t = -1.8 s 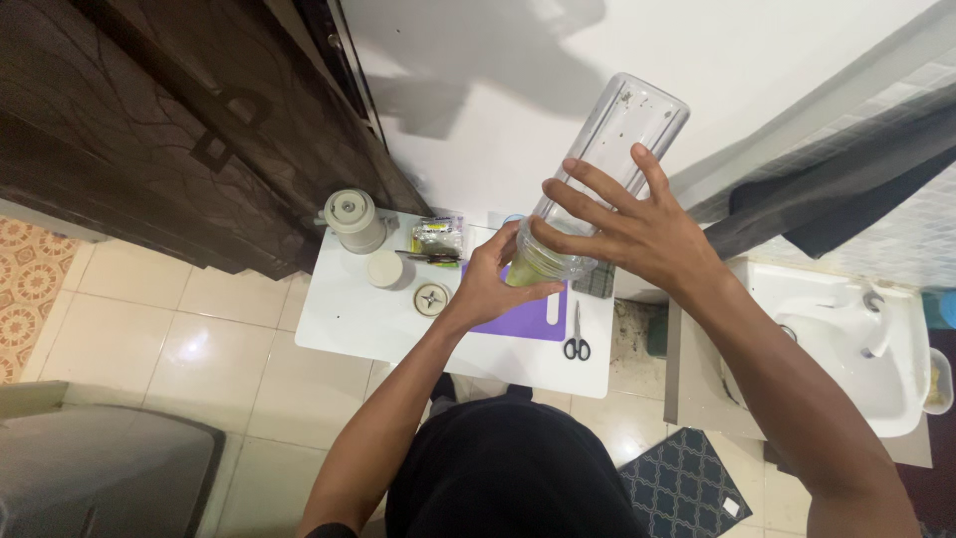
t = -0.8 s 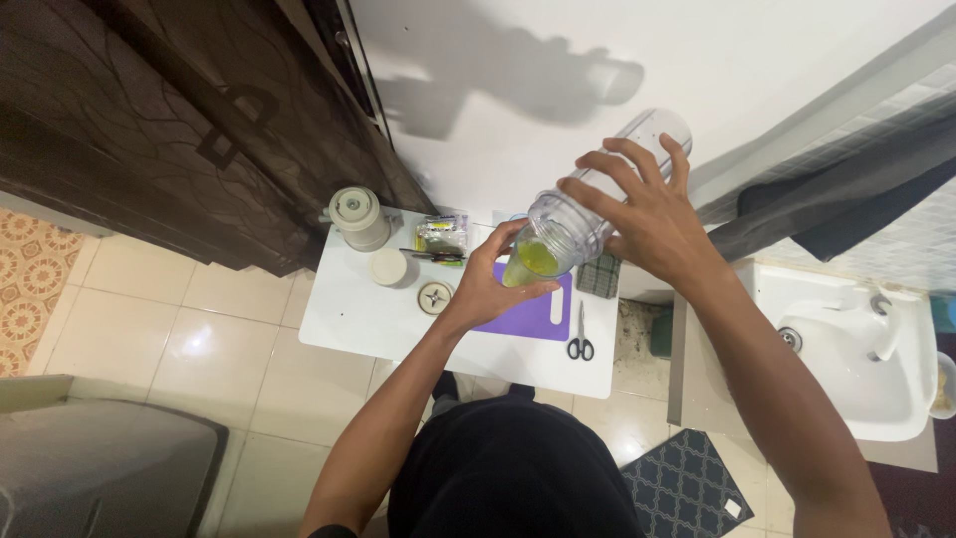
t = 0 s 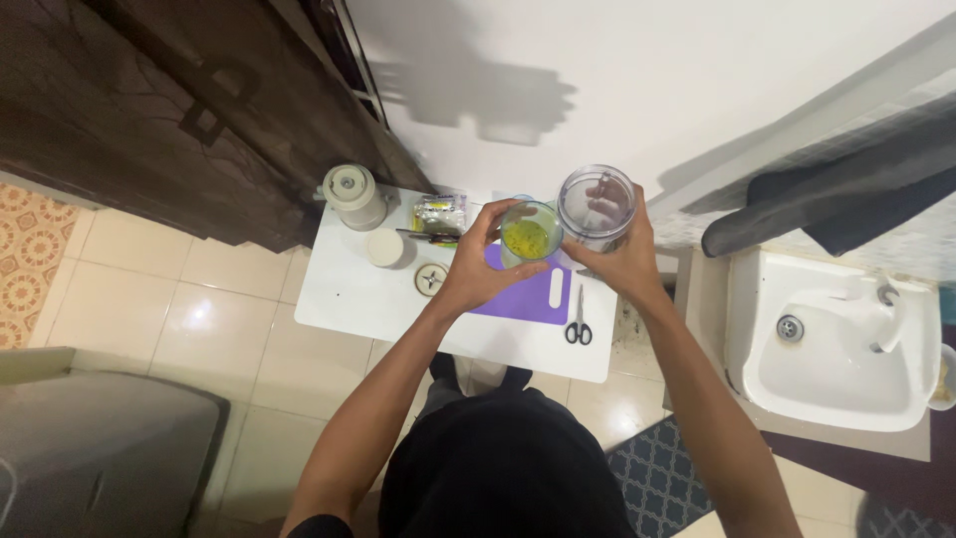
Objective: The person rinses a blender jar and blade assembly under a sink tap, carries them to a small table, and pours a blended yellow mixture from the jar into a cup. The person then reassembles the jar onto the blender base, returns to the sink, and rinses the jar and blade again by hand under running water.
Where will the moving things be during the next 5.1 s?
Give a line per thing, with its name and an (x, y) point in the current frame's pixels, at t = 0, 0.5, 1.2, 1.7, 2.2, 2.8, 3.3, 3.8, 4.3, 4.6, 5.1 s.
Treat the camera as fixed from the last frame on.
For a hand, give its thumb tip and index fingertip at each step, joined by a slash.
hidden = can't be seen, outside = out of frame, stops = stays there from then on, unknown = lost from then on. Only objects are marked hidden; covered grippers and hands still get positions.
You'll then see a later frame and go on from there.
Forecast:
clear blender jar: (596, 209) (564, 228) (520, 245) (513, 252) (512, 254) (524, 259) (522, 261) (520, 271) (516, 264) stops
cup of speckled yellow-green mixture: (527, 235) (495, 225) (474, 205) (477, 207) (472, 197) (472, 197) (472, 197) (472, 197) (469, 209) (479, 207) (493, 215)
empty blue plastic cup: (511, 201) (511, 201) (511, 201) (511, 201) (511, 201) (505, 209) (487, 248) (482, 258) stops
left hand: (543, 270)/(520, 204) (510, 268)/(490, 217) (486, 245)/(469, 210) (488, 242)/(467, 211) (489, 242)/(460, 209) (499, 242)/(503, 229) (481, 278)/(486, 272) (460, 289)/(467, 260) (477, 236)/(459, 200) (485, 229)/(470, 195) (498, 233)/(486, 199)
right hand: (561, 247)/(601, 183) (529, 257)/(572, 215) (494, 271)/(535, 245) (491, 276)/(529, 252) (490, 279)/(526, 256) (503, 281)/(542, 262) (500, 284)/(540, 262) (514, 307)/(535, 274) (540, 261)/(541, 252) (532, 257)/(538, 242) (537, 260)/(539, 254)

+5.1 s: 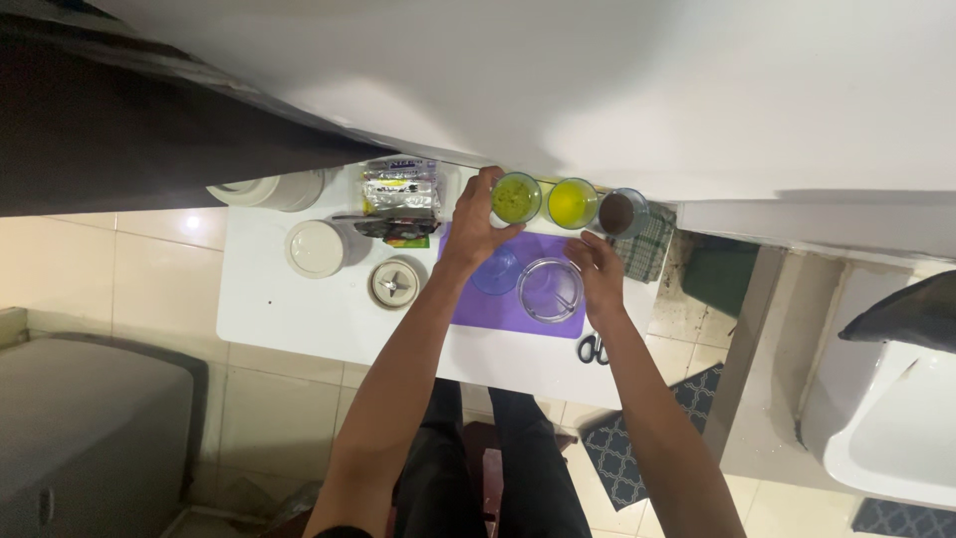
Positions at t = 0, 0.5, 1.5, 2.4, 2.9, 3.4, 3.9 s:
cup of speckled yellow-green mixture: (515, 197) (538, 196) stops
cream blade assembly: (394, 284) (396, 301) (401, 287) (465, 301) (477, 290) stops
cream blender base: (272, 190) (272, 190) (272, 190) (272, 190) (275, 173) (284, 159) (249, 182)
left hand: (523, 226)/(504, 174) (430, 295)/(415, 273) (376, 288)/(380, 272) (387, 302)/(381, 282) (288, 215)/(175, 183) (280, 204)/(195, 140) (248, 233)/(148, 195)
right hand: (577, 249)/(579, 234) (513, 346)/(515, 340) (432, 288)/(432, 276) (488, 308)/(484, 297) (482, 304)/(505, 281) (249, 213)/(244, 131) (232, 247)/(205, 151)

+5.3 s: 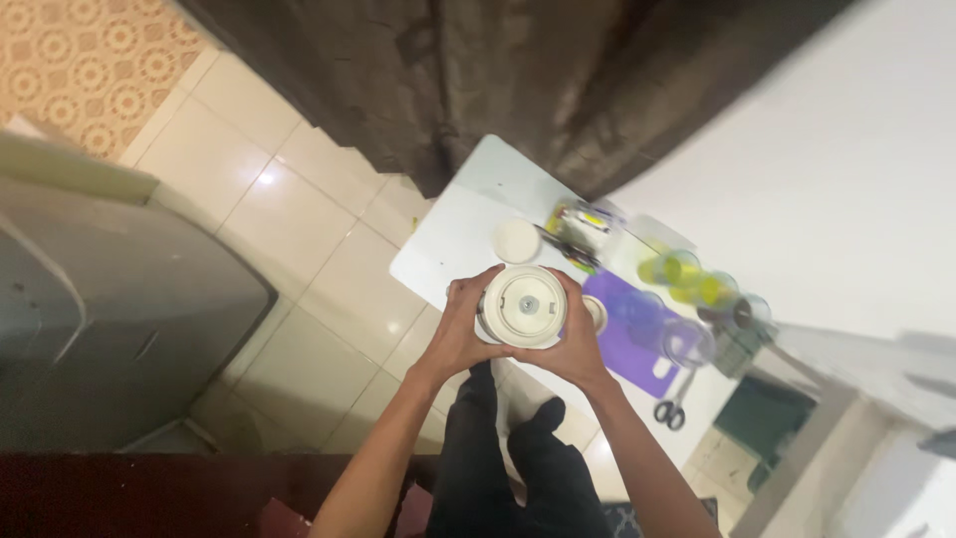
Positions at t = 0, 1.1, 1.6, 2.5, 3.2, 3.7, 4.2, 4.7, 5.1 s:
cream blender base: (526, 306) (725, 472) (817, 526) outside outside outside (868, 527) (873, 523) (857, 530)
left hand: (518, 354)/(499, 268) outside/(737, 454) outside/(833, 503) outside outside outside outside outside outside
right hand: (506, 351)/(548, 271) (737, 523)/(830, 520) outside outside outside outside (794, 497)/(797, 489) (785, 508)/(785, 500) outside

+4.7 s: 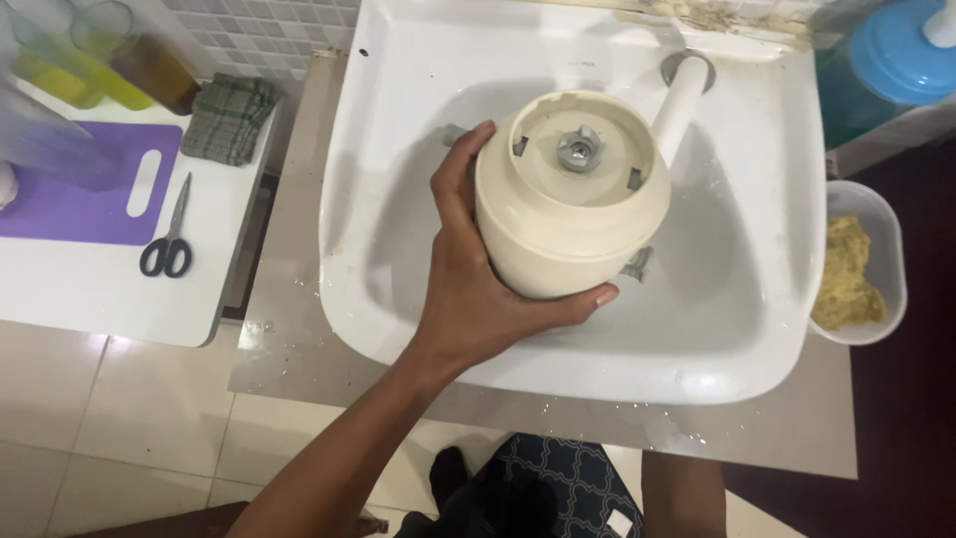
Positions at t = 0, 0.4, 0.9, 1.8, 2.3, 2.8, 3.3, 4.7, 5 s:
cream blender base: (571, 194) (561, 204) (554, 154) (609, 138) (617, 110) (607, 120) (646, 91) (616, 32) (636, 37)
left hand: (610, 297)/(480, 133) (604, 291)/(471, 141) (577, 295)/outside (631, 302)/outside (627, 279)/outside (623, 276)/outside (673, 261)/outside (655, 201)/outside (717, 148)/outside
right hand: (619, 313)/(619, 303) (547, 473)/(537, 461) (707, 222)/(677, 222) (745, 151)/(714, 113) (717, 238)/(689, 235) (778, 197)/(723, 218) outside (732, 200)/(691, 203) (744, 206)/(714, 193)

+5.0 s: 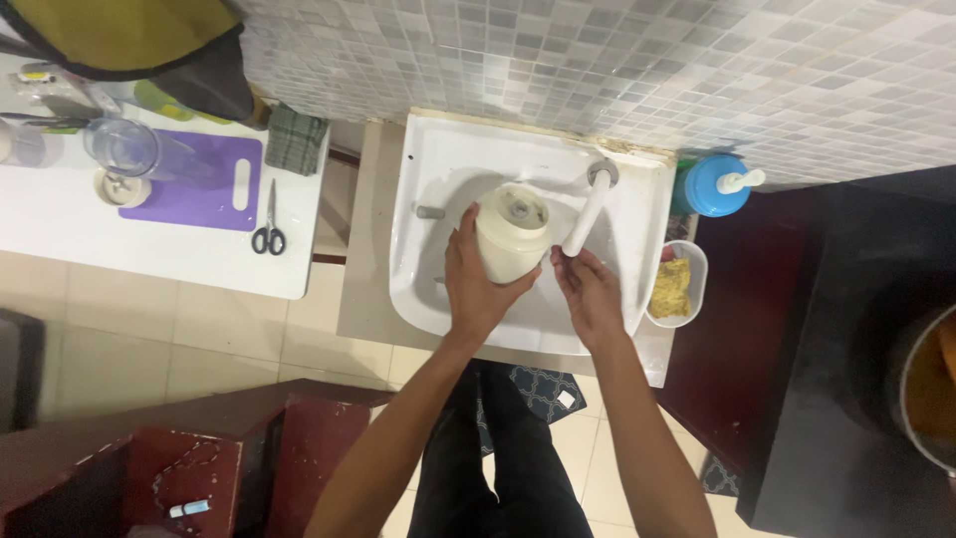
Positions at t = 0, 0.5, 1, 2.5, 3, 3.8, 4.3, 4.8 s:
cream blender base: (511, 236) (519, 238) (530, 234) (489, 256) (491, 250) (508, 241) (506, 235) (462, 251)
left hand: (536, 272)/(470, 206) (557, 255)/(478, 229) (559, 236)/(485, 219) (518, 286)/(439, 258) (505, 268)/(436, 224) (519, 271)/(465, 204) (515, 270)/(450, 202) (484, 289)/(406, 222)
right hand: (576, 261)/(567, 251) (571, 254)/(574, 238) (575, 265)/(574, 242) (552, 275)/(546, 256) (553, 286)/(544, 265) (530, 340)/(530, 336) (551, 334)/(552, 333) (481, 387)/(477, 375)

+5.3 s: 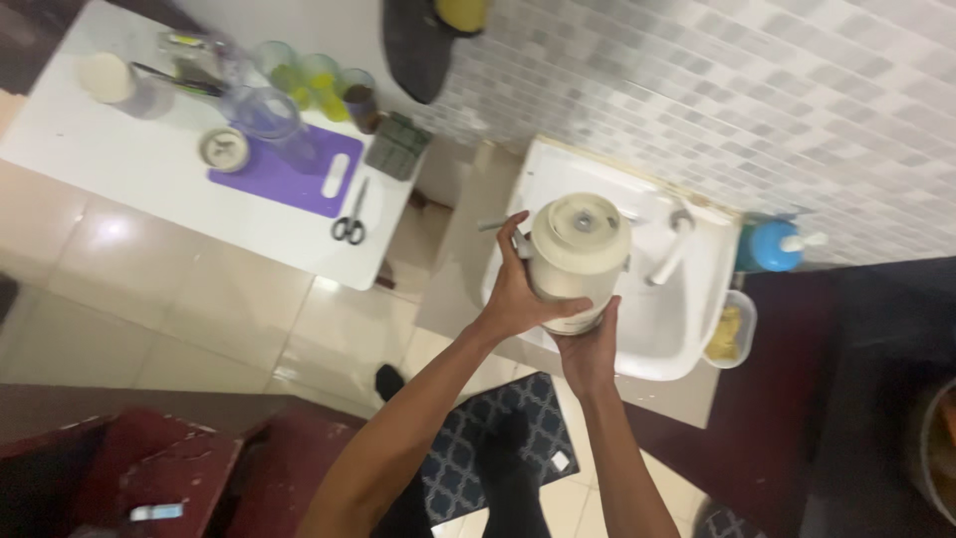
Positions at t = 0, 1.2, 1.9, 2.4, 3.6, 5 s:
cream blade assembly: (224, 149) (224, 149) (224, 149) (224, 149) (224, 149) (207, 183)
cream blender base: (575, 259) (185, 234) outside outside (46, 14) (46, 14)
small container with cream lid: (113, 81) (113, 81) (113, 81) (113, 81) (96, 95) (59, 55)
left hand: (584, 300)/(518, 210) (120, 265)/(44, 231) outside outside (13, 64)/(24, 54) (189, 185)/(168, 142)
right hand: (620, 297)/(581, 270) (202, 223)/(173, 224) outside/(17, 121) outside (50, 85)/(82, 79) (233, 145)/(284, 128)

